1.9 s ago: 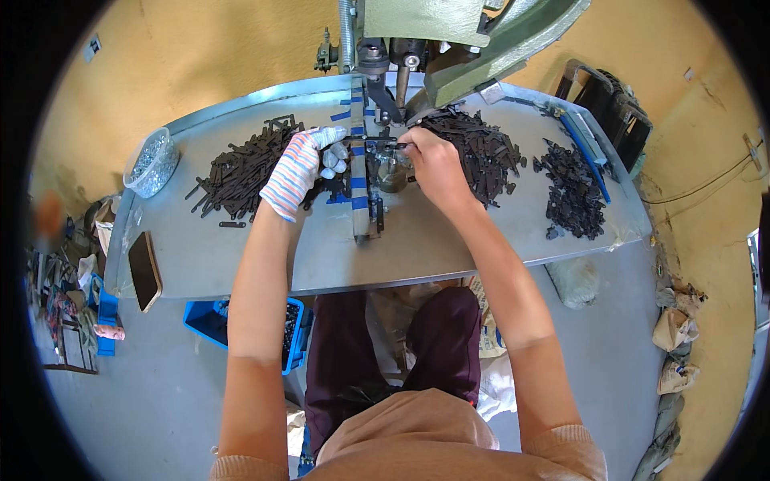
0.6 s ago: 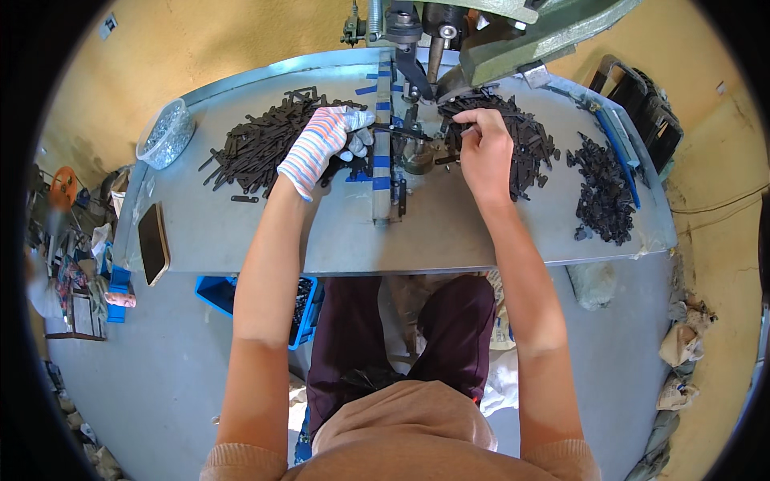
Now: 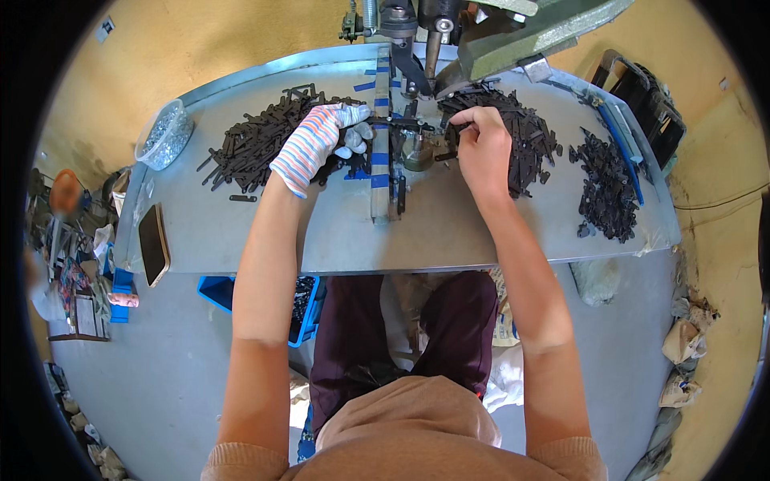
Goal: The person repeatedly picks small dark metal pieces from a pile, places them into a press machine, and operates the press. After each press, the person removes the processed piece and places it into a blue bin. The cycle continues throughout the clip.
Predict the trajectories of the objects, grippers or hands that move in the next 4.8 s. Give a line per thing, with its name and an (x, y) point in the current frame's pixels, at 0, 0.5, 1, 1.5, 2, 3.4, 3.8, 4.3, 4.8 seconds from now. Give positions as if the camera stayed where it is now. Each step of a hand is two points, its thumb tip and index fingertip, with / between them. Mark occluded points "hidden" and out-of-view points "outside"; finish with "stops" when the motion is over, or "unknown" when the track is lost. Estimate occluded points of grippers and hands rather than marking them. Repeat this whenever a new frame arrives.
dark metal strip assembly: (397, 121) (282, 157) hidden hidden hidden hidden hidden hidden hidden
left hand: (369, 110)/(368, 125) (240, 161)/(270, 169) (193, 291)/(189, 289) (298, 188)/(276, 174) (286, 157)/(274, 148) (396, 125)/(395, 116) (394, 117)/(398, 106) (375, 96)/(381, 91) (398, 120)/(407, 118)
right hand: (472, 133)/(459, 121) (473, 128)/(458, 118) (468, 128)/(451, 121) (497, 128)/(499, 114) (474, 130)/(481, 128) (442, 129)/(431, 118) (435, 136)/(421, 129) (439, 126)/(432, 129) (457, 111)/(453, 117)

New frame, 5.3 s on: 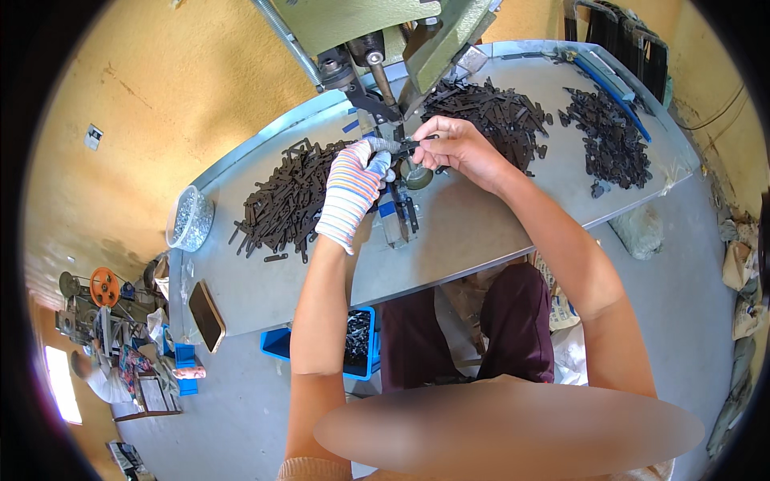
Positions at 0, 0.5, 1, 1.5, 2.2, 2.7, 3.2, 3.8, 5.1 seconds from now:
dark metal strip assembly: (407, 147) (406, 148) (405, 149) (404, 154) (397, 155) (397, 145) (392, 146) (386, 132) (394, 152)
left hand: (387, 155)/(395, 149) (382, 154)/(389, 150) (382, 152)/(389, 148) (381, 154)/(388, 150) (362, 158)/(374, 139) (383, 150)/(390, 137) (380, 137)/(382, 144) (365, 138)/(375, 149) (364, 151)/(373, 164)
right hand: (423, 142)/(417, 141) (424, 144)/(427, 144) (425, 144)/(428, 144) (426, 140)/(423, 144) (425, 143)/(429, 147) (423, 137)/(423, 142) (591, 151)/(595, 149) (439, 126)/(435, 130) (437, 118)/(431, 123)

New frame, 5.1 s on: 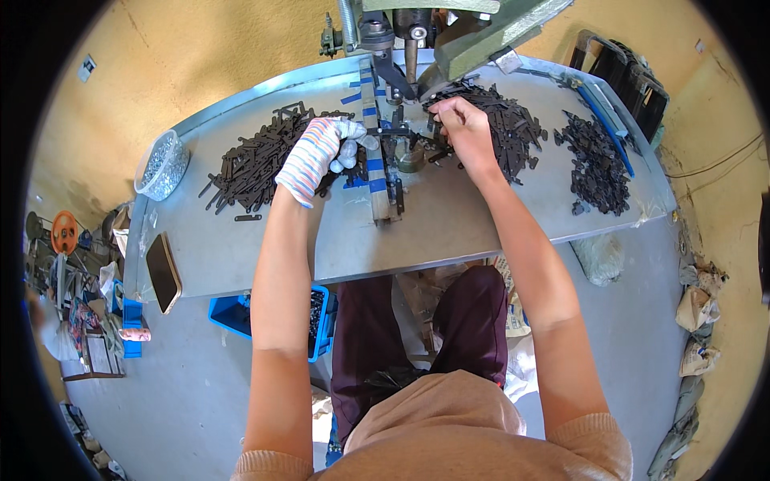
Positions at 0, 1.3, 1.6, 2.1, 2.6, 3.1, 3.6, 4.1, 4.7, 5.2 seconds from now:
dark metal strip assembly: (392, 132) (324, 152) (243, 328) hidden hidden hidden hidden hidden hidden hidden
dark metal strip assembly: hidden hidden hidden hidden hidden (390, 126) (405, 124) (407, 118) (406, 123) (403, 128)
left hand: (363, 125)/(369, 140) (280, 163)/(298, 167) (230, 314)/(242, 326) (299, 181)/(284, 158) (292, 161)/(283, 152) (375, 127)/(383, 121) (391, 133)/(398, 120) (410, 125)/(407, 113) (380, 111)/(383, 109) (389, 126)/(391, 127)
right hand: (441, 109)/(433, 112) (441, 118)/(433, 111) (439, 115)/(432, 110) (458, 106)/(451, 95) (465, 142)/(473, 132) (468, 127)/(460, 120) (421, 123)/(418, 123) (421, 126)/(424, 136) (429, 125)/(414, 118) (429, 120)/(423, 117)

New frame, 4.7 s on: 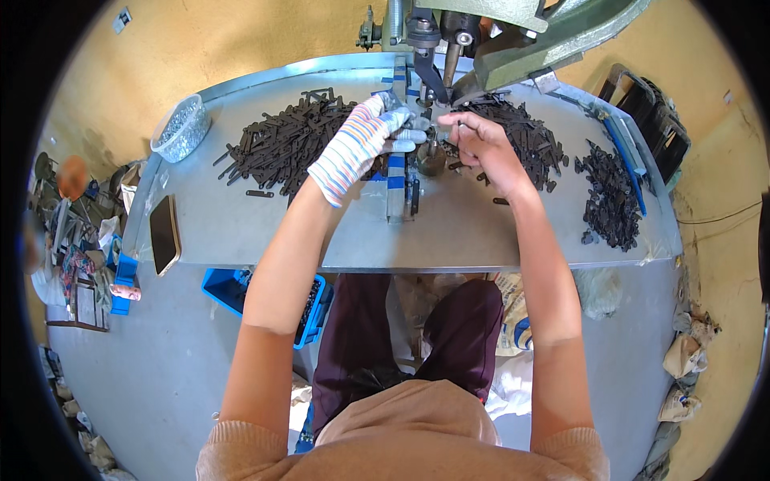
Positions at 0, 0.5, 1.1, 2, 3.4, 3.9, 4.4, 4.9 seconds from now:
dark metal strip assembly: (433, 126) (430, 131) (429, 130) (429, 138) (444, 144) (435, 144) (430, 141) (426, 138)
small dark metal piece: hidden hidden hidden hidden hidden (573, 194) (466, 110) (448, 121)
left hand: (410, 110)/(414, 108) (417, 126)/(417, 128) (417, 130)/(420, 125) (413, 134)/(415, 130) (410, 129)/(418, 124) (411, 122)/(419, 126) (411, 134)/(420, 129) (402, 143)/(421, 131)
right hand: (456, 131)/(442, 123) (457, 127)/(450, 123) (447, 132)/(449, 130) (452, 137)/(452, 128) (576, 189)/(579, 182) (587, 196)/(584, 187) (472, 117)/(465, 112) (456, 119)/(456, 114)

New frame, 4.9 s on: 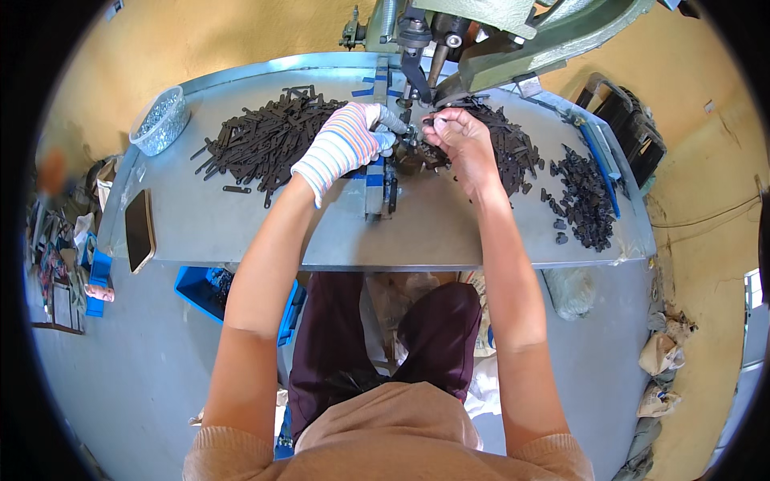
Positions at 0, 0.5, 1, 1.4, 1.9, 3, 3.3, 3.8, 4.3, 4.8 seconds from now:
dark metal strip assembly: (407, 137) (407, 135) (398, 121) (397, 121) (398, 127) (398, 128) (414, 192) (414, 202) stops
left hand: (381, 142)/(400, 131) (391, 119)/(390, 121) (369, 96)/(373, 96) (365, 95)/(369, 99) (365, 98)/(367, 101) (368, 113)/(373, 113) (409, 140)/(407, 150) (320, 69)/(351, 67) (336, 88)/(331, 73) (380, 142)/(378, 96)
right hand: (436, 120)/(436, 115) (432, 121)/(432, 117) (426, 121)/(420, 123) (426, 121)/(421, 130) (435, 119)/(433, 129) (458, 128)/(454, 120) (470, 125)/(466, 116) (316, 207)/(327, 186) (316, 267)/(329, 250) (290, 296)/(275, 289)

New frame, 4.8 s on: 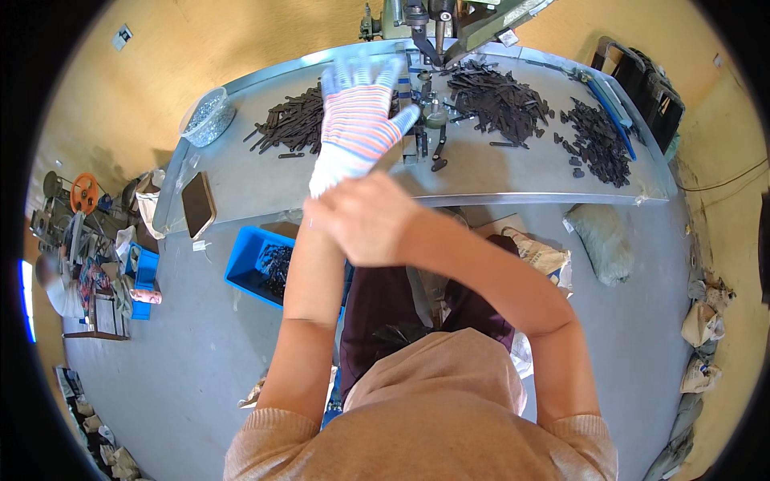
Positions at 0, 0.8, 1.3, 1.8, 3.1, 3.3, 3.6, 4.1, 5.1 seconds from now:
dark metal strip assembly: (440, 147) (446, 139) (298, 256) hidden hidden hidden hidden hidden hidden
dark metal strip assembly: hidden hidden hidden hidden (412, 90) (425, 90) (430, 94) (429, 97) (427, 101)
left hand: (406, 99)/(399, 65) (363, 103)/(369, 94) (267, 149)/(275, 139) (339, 145)/(323, 125) (402, 82)/(399, 86) (417, 81)/(414, 85) (420, 85)/(417, 91) (421, 86)/(417, 95) (410, 86)/(407, 93)
right hand: (344, 219)/(331, 212) (451, 154)/(456, 142) (306, 261)/(307, 243) (437, 155)/(437, 142) (517, 118)/(515, 110) (510, 100)/(513, 97) (460, 85)/(462, 92) (450, 93)/(445, 90) (452, 100)/(452, 95)

